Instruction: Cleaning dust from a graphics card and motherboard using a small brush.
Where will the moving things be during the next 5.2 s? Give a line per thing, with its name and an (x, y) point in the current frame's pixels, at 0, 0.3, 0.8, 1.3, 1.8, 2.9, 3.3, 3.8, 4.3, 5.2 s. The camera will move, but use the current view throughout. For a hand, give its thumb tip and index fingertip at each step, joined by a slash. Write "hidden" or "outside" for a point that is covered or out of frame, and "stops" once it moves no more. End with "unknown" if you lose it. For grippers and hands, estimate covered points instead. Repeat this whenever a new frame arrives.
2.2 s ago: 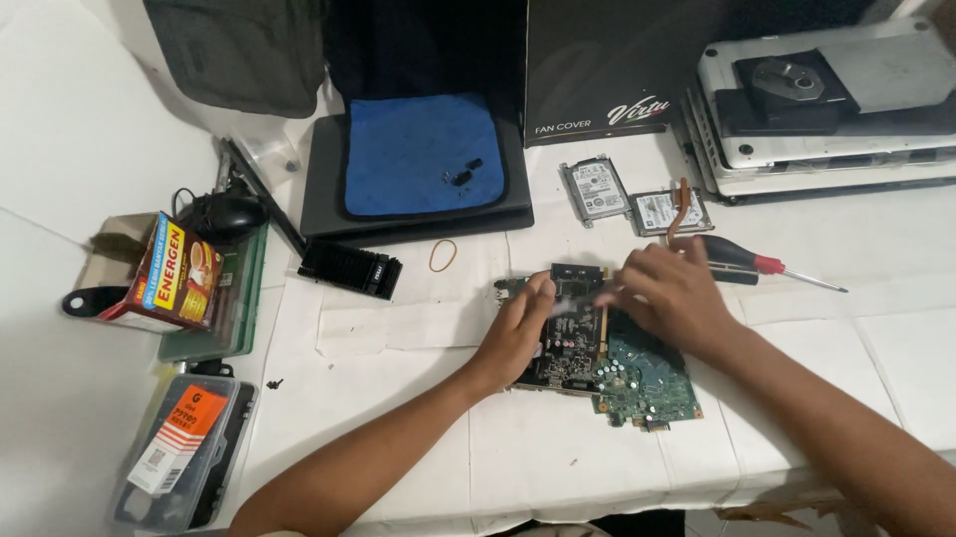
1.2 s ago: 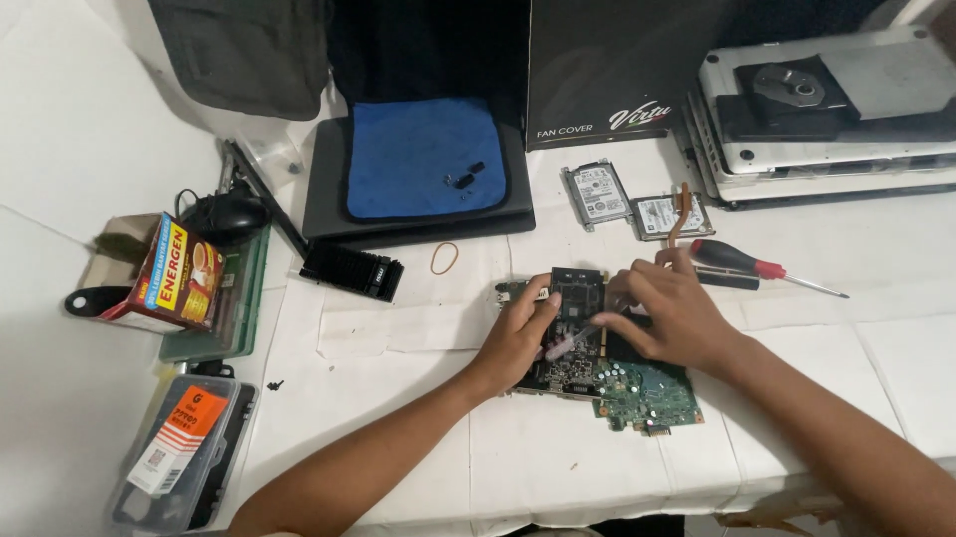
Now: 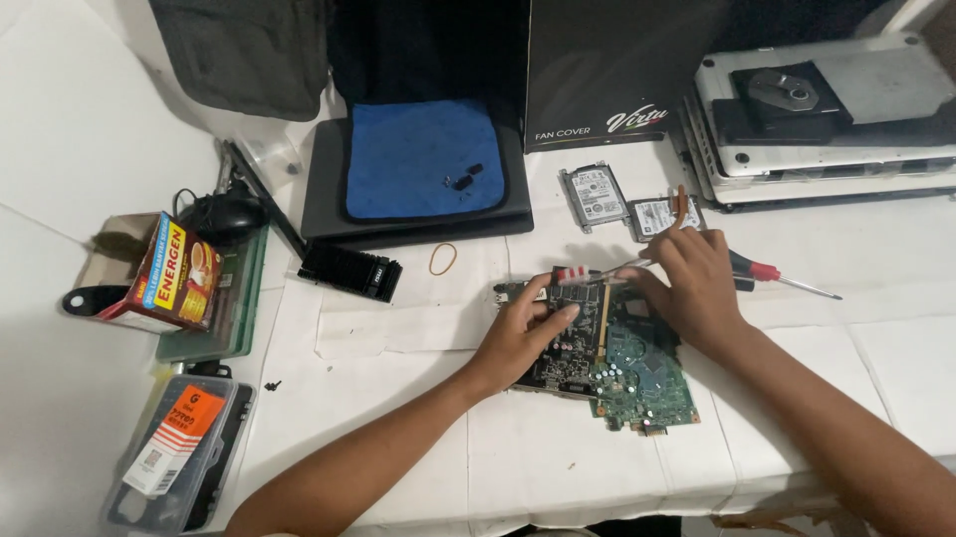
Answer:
toothbrush with red and white bristles: (614, 270) (611, 276) (609, 288) (605, 304) (622, 275) (603, 296) (587, 348) (597, 341) stops
left hand: (574, 312)/(565, 280) (576, 317)/(560, 281) (547, 290)/(556, 280) (550, 293)/(559, 278) (547, 300)/(561, 288) (547, 284)/(549, 276) (555, 302)/(561, 282) (556, 303)/(548, 280) (558, 301)/(545, 275) (559, 308)/(551, 282)
right hand: (624, 270)/(643, 258) (622, 276)/(640, 262) (616, 289)/(636, 276) (606, 297)/(629, 288) (627, 270)/(650, 264) (608, 294)/(635, 283) (591, 338)/(616, 324) (605, 332)/(630, 314) (590, 331)/(618, 316) (594, 330)/(625, 318)

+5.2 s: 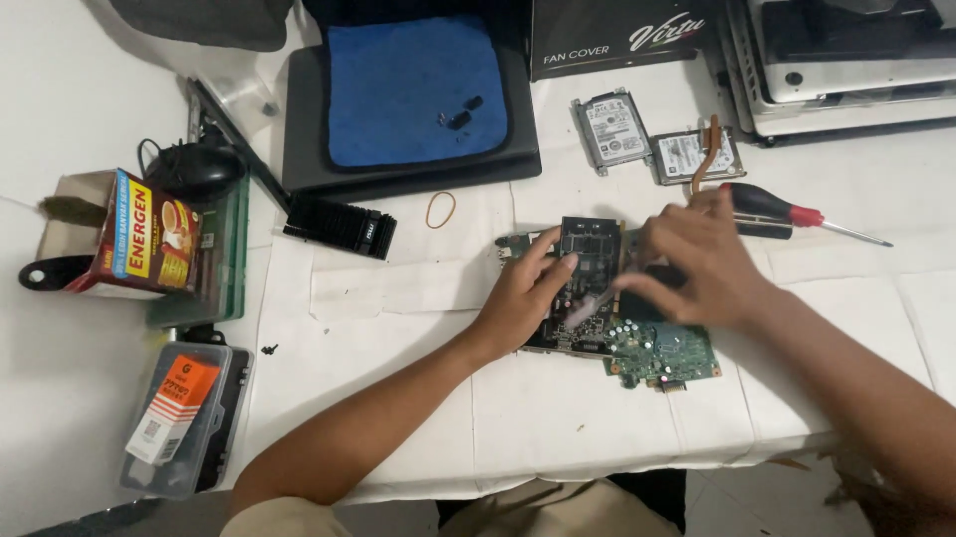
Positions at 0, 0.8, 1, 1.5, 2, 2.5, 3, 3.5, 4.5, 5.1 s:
toothbrush with red and white bristles: (608, 294) (620, 286) (617, 298) (656, 260) (612, 299) (602, 303) (623, 260) (601, 284) (633, 234) (634, 233)
right hand: (611, 283)/(646, 269) (641, 270)/(665, 264) (640, 282)/(655, 270) (660, 252)/(687, 211) (617, 291)/(630, 252) (604, 298)/(633, 278) (633, 254)/(659, 239) (604, 276)/(633, 261) (633, 232)/(655, 219) (635, 229)/(653, 219)

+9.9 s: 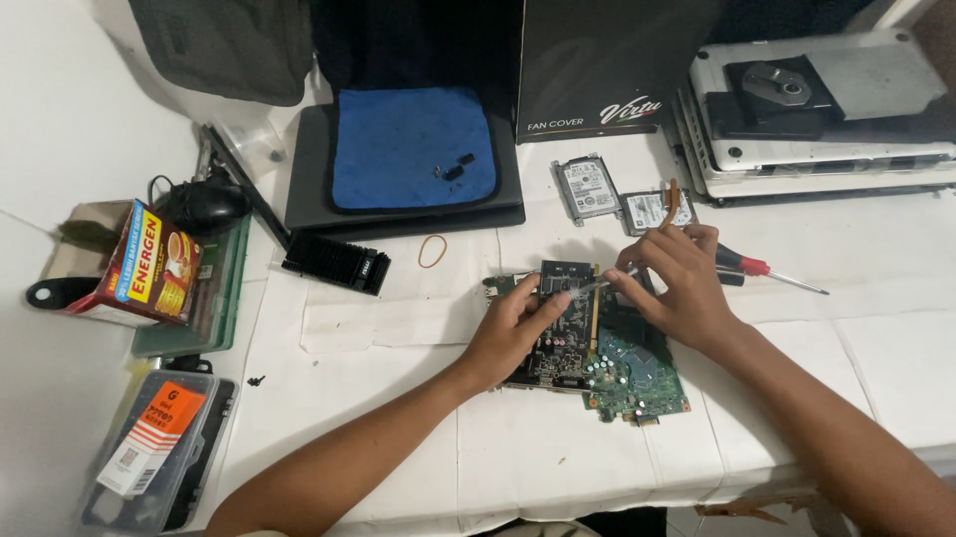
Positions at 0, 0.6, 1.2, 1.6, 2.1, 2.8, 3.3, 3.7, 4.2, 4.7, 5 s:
black graphics card: (559, 327) (559, 327) (554, 339) (562, 320) (618, 400) (606, 349) (591, 379) (584, 384) (579, 383) (571, 394) (575, 397)
toothbrush with red and white bristles: (603, 282) (611, 277) (634, 266) (663, 254) (690, 261) (695, 309) (657, 381) (645, 396) (616, 418) (656, 398) (632, 408)
left hand: (562, 299)/(549, 281) (568, 305)/(539, 273) (571, 331)/(563, 324) (571, 316)/(575, 298) (607, 402)/(635, 414) (614, 404)/(593, 307) (578, 388)/(610, 343) (570, 402)/(616, 349) (572, 395)/(612, 359) (575, 393)/(610, 366) (580, 406)/(605, 366)
right hand: (608, 272)/(621, 270) (619, 262)/(629, 260) (643, 260)/(642, 251) (657, 241)/(662, 245) (667, 275)/(613, 311) (636, 337)/(639, 311) (670, 410)/(658, 393) (668, 439)/(670, 424) (636, 454)/(635, 430) (666, 437)/(667, 419) (647, 452)/(643, 439)

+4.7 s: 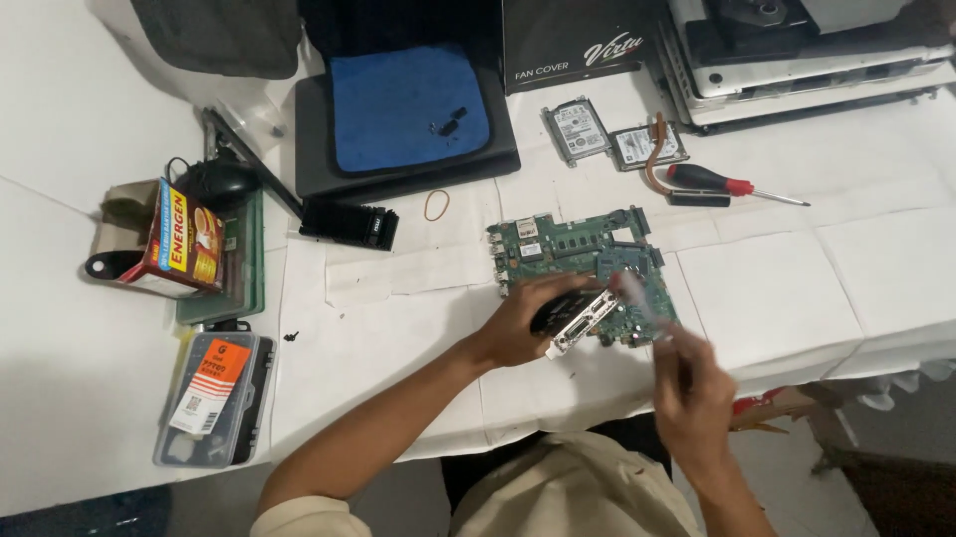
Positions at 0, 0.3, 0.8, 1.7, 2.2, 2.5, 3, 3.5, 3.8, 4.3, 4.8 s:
toothbrush with red and white bristles: (651, 313) (631, 325) (646, 321) (646, 322) (649, 321) (629, 330) (625, 334) (655, 311) (658, 311) (600, 372) (629, 337)
left hand: (576, 314)/(606, 285) (582, 325)/(601, 286) (560, 328)/(597, 294) (571, 328)/(600, 297) (568, 330)/(597, 306) (565, 326)/(600, 296) (579, 329)/(599, 291) (573, 331)/(597, 307) (578, 331)/(600, 304) (574, 329)/(604, 289) (588, 323)/(596, 310)
right hand: (663, 347)/(663, 330) (647, 361)/(643, 352) (664, 355)/(665, 335) (663, 355)/(661, 341) (665, 348)/(660, 343) (647, 357)/(649, 343) (644, 360)/(646, 353) (672, 342)/(671, 336) (671, 341)/(672, 327) (618, 392)/(617, 374) (646, 363)/(646, 356)

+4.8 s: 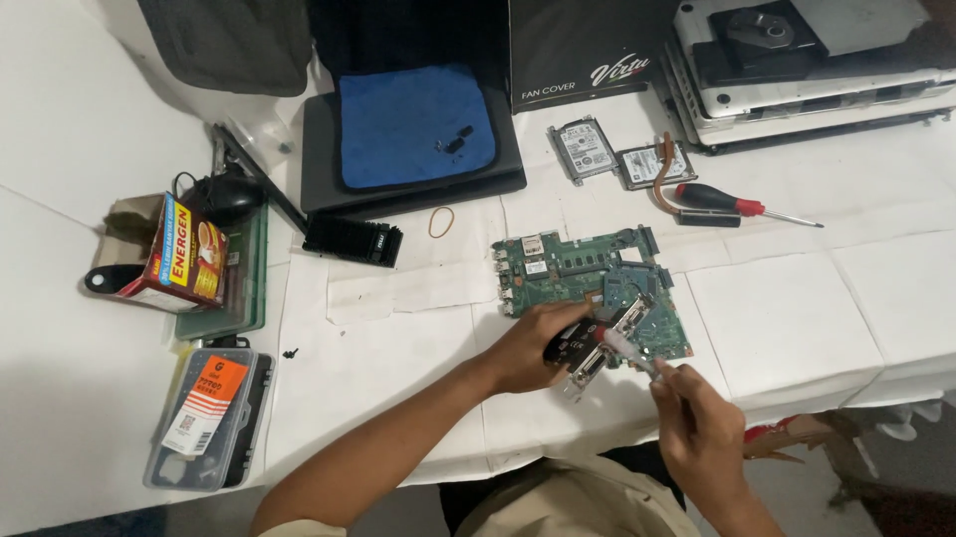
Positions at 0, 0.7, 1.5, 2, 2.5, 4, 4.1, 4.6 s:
black graphics card: (589, 340) (586, 338) (588, 339) (590, 343) (575, 317) (556, 258) stops
toothbrush with red and white bristles: (638, 359) (606, 396) (608, 396) (617, 403) (668, 306) (614, 237) (591, 284) (620, 221)
left hand: (596, 345)/(604, 331) (579, 353)/(608, 318) (585, 352)/(610, 317) (586, 357)/(605, 335) (591, 337)/(594, 321) (549, 278)/(569, 215) (552, 284)/(573, 213) (555, 283)/(574, 227)
right hand: (656, 387)/(656, 380) (622, 417)/(623, 405) (624, 417)/(623, 394) (638, 423)/(633, 400) (686, 336)/(687, 319) (613, 236)/(631, 221) (582, 288)/(604, 260) (620, 211)/(639, 207)

